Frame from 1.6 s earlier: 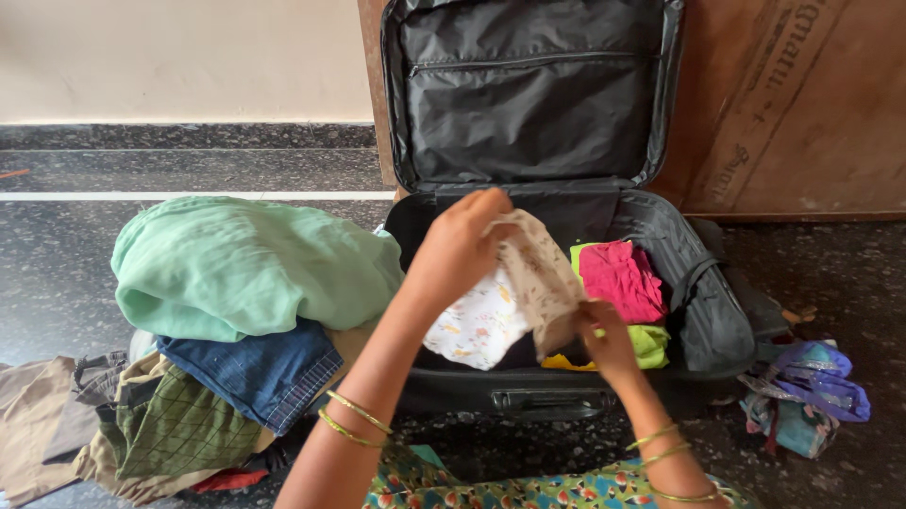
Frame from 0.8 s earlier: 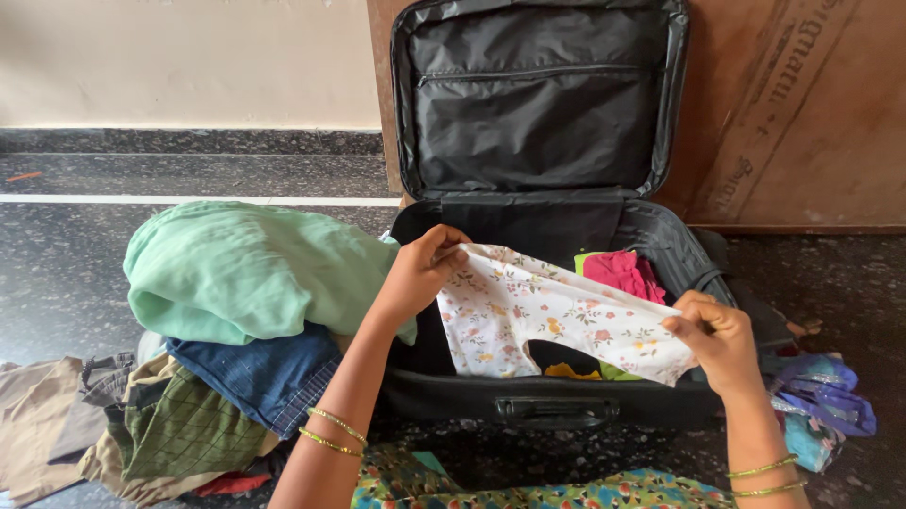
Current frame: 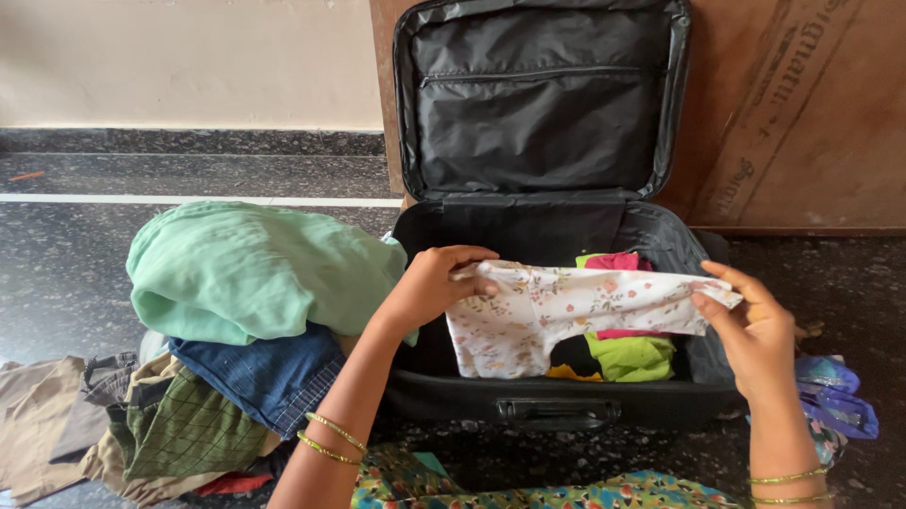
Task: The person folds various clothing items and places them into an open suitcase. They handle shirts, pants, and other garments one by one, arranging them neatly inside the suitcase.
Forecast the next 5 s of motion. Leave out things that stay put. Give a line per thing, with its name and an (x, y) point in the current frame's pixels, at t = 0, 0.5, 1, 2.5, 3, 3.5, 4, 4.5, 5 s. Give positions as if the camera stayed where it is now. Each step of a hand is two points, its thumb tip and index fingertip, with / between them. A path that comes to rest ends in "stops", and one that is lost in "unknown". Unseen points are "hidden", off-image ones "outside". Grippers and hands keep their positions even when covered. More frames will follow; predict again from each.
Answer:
white floral baby pants: (559, 304) (575, 296) (590, 335) (552, 359) (531, 291) (518, 295) (548, 345) (561, 341) (539, 334)
left hand: (496, 290)/(494, 257) (488, 294)/(496, 263) (513, 356)/(543, 340) (561, 274)/(549, 245) (576, 297)/(558, 272) (503, 257)/(515, 247) (466, 304)/(493, 294) (514, 329)/(502, 310) (500, 312)/(482, 281)
right hand: (697, 300)/(706, 267) (717, 291)/(726, 280) (647, 264)/(653, 251) (573, 322)/(570, 287) (542, 330)/(554, 282) (473, 424)/(469, 414) (628, 357)/(590, 324) (670, 327)/(632, 291) (598, 346)/(587, 333)

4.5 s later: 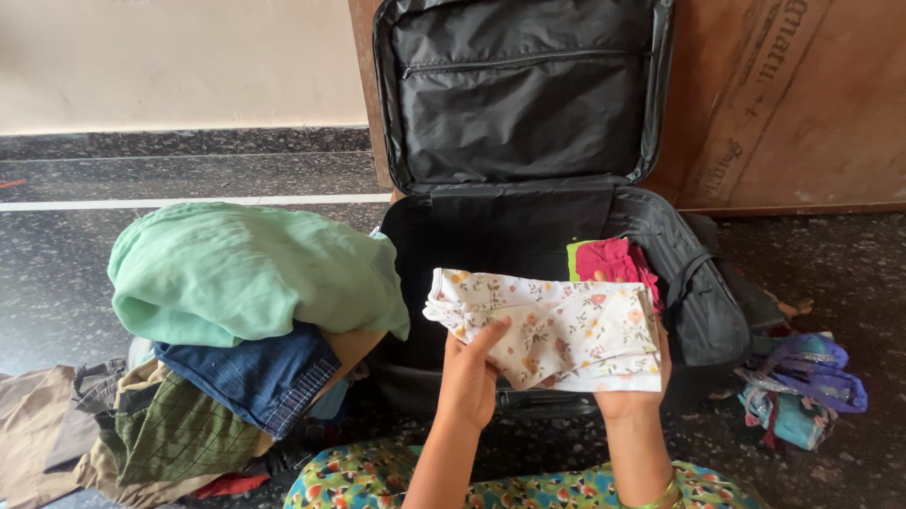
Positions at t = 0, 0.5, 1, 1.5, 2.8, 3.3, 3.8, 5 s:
white floral baby pants: (549, 329) (527, 323) (561, 298) (582, 300) (546, 281) (546, 277) (543, 278) (524, 281)
left hand: (500, 320)/(489, 301) (487, 303)/(469, 273) (604, 345)/(565, 284) (535, 334)/(526, 299) (495, 339)/(482, 329) (495, 337)/(483, 330) (493, 336)/(481, 328) (465, 319)/(461, 303)
right hand: (656, 311)/(619, 277) (587, 334)/(576, 321) (628, 316)/(581, 298) (613, 290)/(603, 287) (548, 307)/(560, 298) (561, 285)/(568, 287) (559, 286)/(568, 286) (498, 347)/(507, 341)

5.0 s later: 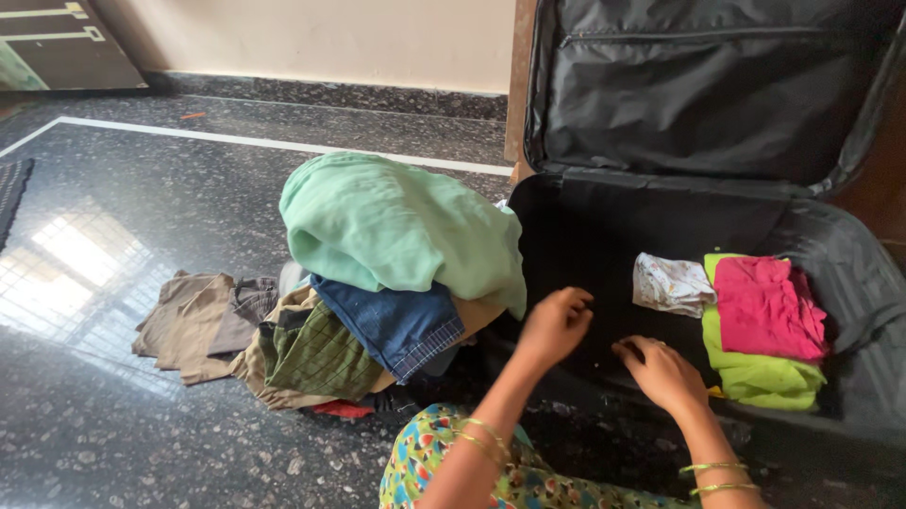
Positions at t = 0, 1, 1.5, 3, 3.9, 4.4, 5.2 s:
mint green garment: (401, 229) (396, 227) (399, 225) (447, 223) (681, 202) (819, 289) (788, 305)
left hand: (591, 312)/(589, 294) (305, 215)/(308, 242) (357, 249)/(337, 236) (403, 203)/(414, 207) (684, 97)/(685, 101) (811, 215)/(812, 223) (675, 263)/(630, 255)
right hand: (617, 348)/(625, 343) (477, 300)/(500, 230) (411, 268)/(428, 203) (539, 242)/(533, 221) (830, 249)/(775, 238) (839, 308)/(770, 281) (829, 297)/(829, 253)

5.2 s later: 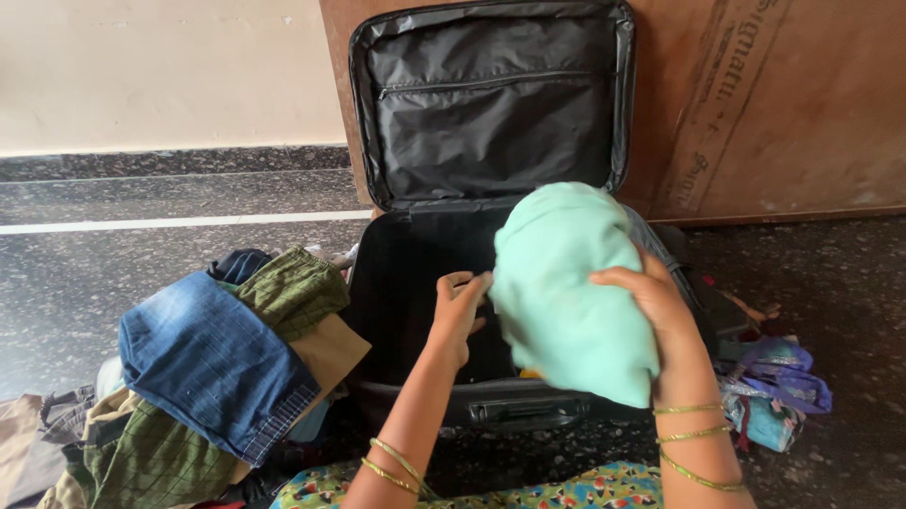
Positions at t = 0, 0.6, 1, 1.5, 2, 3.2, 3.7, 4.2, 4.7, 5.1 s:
mint green garment: (573, 290) (489, 301) (474, 327) (522, 292) (616, 217) (579, 283) (574, 284) (586, 243) (579, 255) (581, 265)
left hand: (492, 272)/(467, 271) (453, 328)/(490, 295) (474, 301)/(499, 288) (490, 282)/(503, 282) (524, 347)/(517, 346) (529, 365)/(521, 364) (529, 362)/(521, 358) stops
right hand: (596, 277)/(595, 243) (438, 350)/(437, 298) (516, 300)/(535, 263) (566, 296)/(553, 296) (656, 223)/(653, 211) (602, 295)/(631, 284) (607, 296)/(620, 284) (632, 248)/(649, 233) (591, 268)/(610, 246) (579, 276)/(609, 261)

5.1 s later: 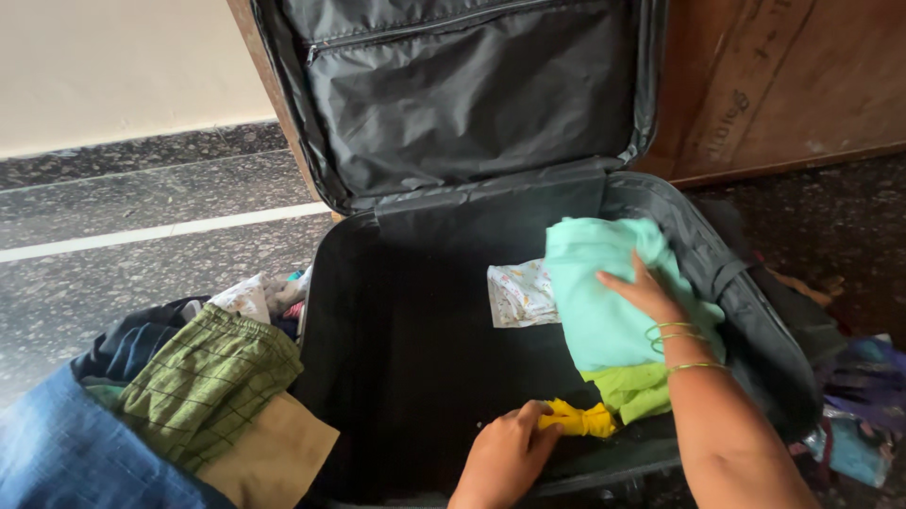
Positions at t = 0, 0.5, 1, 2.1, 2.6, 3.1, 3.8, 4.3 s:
white floral baby pants: (522, 294) (522, 294) (513, 291) (486, 270) (641, 263) (626, 268) (628, 254) (626, 250)
mint green garment: (620, 294) (612, 300) (608, 305) (608, 305) (608, 305) (607, 315) (597, 301) (601, 300)
right hand: (600, 274)/(634, 248) (627, 260)/(637, 260) (534, 349)/(528, 332) (515, 278)/(507, 271) (606, 290)/(609, 260) (625, 294)/(662, 276) (620, 300)/(656, 257) (632, 301)/(649, 281)

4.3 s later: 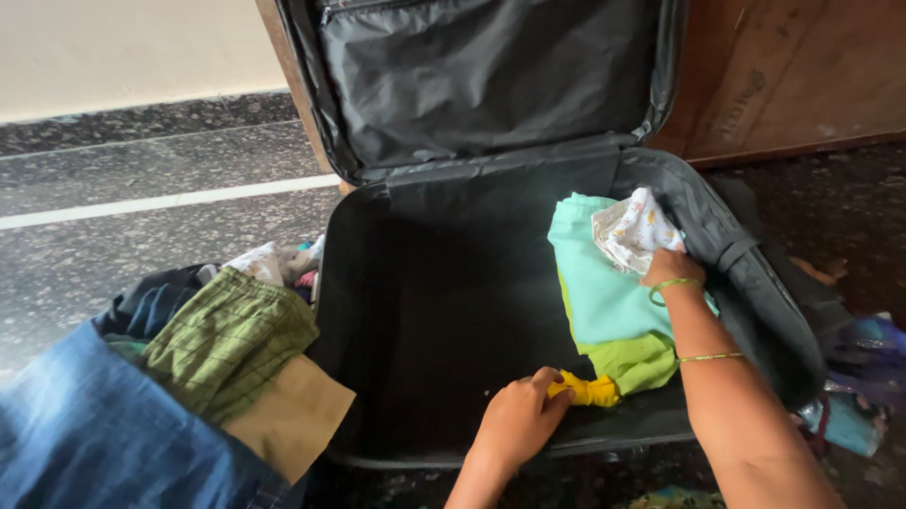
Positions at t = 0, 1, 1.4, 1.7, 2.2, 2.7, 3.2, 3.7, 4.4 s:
white floral baby pants: (637, 232) (655, 268) stops
mint green garment: (612, 280) (646, 333) stops
blue denim jeans: (116, 424) (116, 424) (116, 424) (116, 424) (116, 424) (106, 429) (109, 381) (502, 293) (514, 317)
left hand: (568, 393)/(557, 379) (543, 384)/(543, 380) (555, 392)/(544, 387) (551, 401)/(545, 393) (347, 469)/(311, 421) outside/(165, 493) outside (539, 329)/(531, 278) (390, 295)/(424, 262)
right hand: (641, 283)/(659, 263) (548, 404)/(535, 368) (567, 396)/(549, 368) (564, 391)/(552, 368) (543, 391)/(546, 370) (537, 397)/(538, 378) (538, 398)/(540, 380) (541, 382)/(566, 344) (565, 357)/(563, 331)

